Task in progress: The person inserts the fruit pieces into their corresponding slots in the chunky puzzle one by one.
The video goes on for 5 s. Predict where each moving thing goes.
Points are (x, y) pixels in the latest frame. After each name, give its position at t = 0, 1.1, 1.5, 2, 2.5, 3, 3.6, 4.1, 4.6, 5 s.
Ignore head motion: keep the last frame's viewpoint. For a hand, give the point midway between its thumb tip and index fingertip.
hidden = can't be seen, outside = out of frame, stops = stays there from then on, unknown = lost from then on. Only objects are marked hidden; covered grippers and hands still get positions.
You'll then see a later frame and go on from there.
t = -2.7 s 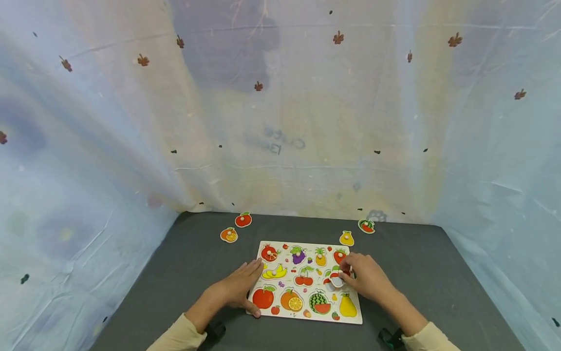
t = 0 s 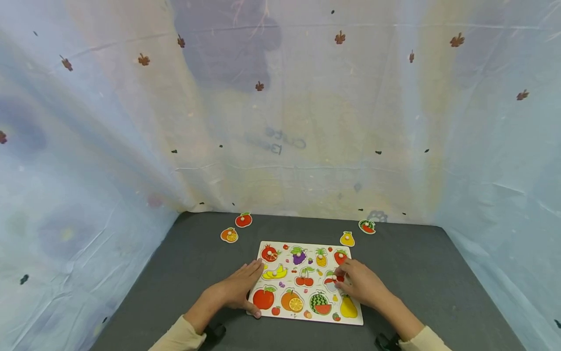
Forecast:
left hand: (260, 292) (255, 263) (248, 247) (242, 234) (239, 226) (239, 221) (239, 222) stops
right hand: (333, 285) (342, 299) stops

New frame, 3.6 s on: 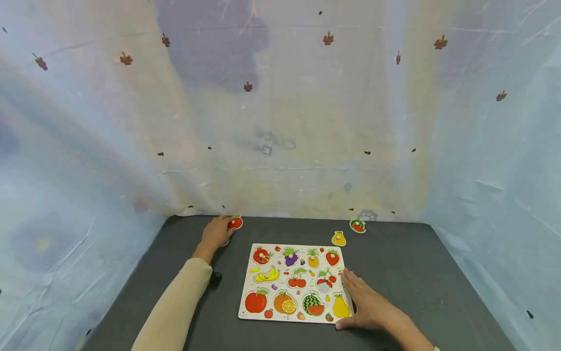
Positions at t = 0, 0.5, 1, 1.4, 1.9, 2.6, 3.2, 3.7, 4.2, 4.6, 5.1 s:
red apple puzzle piece: (234, 223) (235, 228) (235, 230) (236, 231) (237, 234) (239, 239) (242, 248) (243, 256) (247, 269) (252, 284) (255, 296)
left hand: (230, 225) (229, 229) (228, 229) (230, 229) (232, 232) (233, 239) (237, 247) (238, 257) (242, 270) (246, 283) (250, 295)

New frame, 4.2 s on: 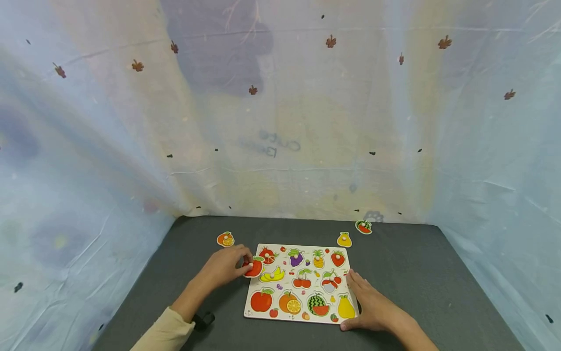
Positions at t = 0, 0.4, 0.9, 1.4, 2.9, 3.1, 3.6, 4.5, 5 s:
red apple puzzle piece: (252, 268) (257, 283) (260, 295) (261, 300) stops
left hand: (248, 269) (251, 282) (255, 294) (256, 300) (257, 297) (254, 291) (246, 273) (227, 249) (222, 241)

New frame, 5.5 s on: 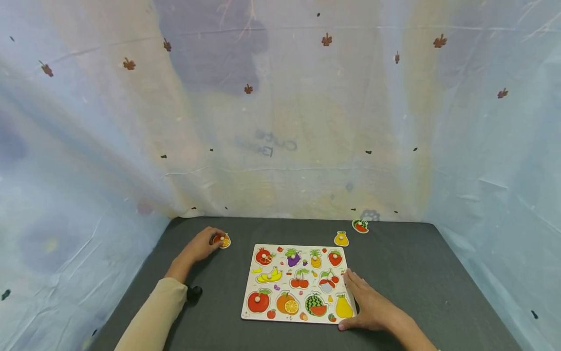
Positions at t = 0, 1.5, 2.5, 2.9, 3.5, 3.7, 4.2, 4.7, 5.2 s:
orange fruit puzzle piece: (223, 241) (226, 245) (250, 254) (260, 258) (272, 268) (276, 272) (282, 280) (286, 288) (289, 298)
left hand: (219, 241) (221, 246) (244, 254) (254, 259) (267, 269) (270, 272) (275, 279) (279, 288) (283, 298)

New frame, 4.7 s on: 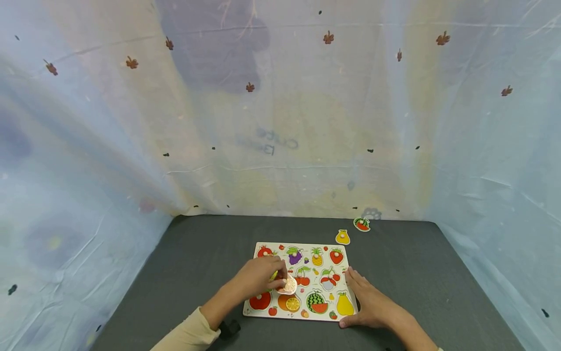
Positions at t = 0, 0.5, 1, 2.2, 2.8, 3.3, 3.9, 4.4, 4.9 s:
orange fruit puzzle piece: (288, 286) (290, 296) (290, 302) stops
left hand: (281, 286) (284, 295) (286, 302) (286, 301) (276, 286) (264, 282) (262, 292) stops

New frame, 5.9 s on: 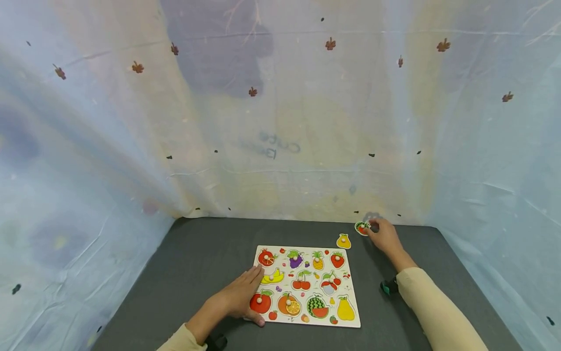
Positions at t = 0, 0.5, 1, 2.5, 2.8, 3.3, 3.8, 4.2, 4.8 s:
watermelon puzzle piece: (363, 228) (363, 228) (362, 228) (362, 234) (361, 234) (357, 238) (352, 242) (348, 247) (339, 258)
right hand: (365, 227) (364, 225) (363, 227) (360, 233) (359, 234) (355, 238) (350, 243) (345, 249) (336, 260)

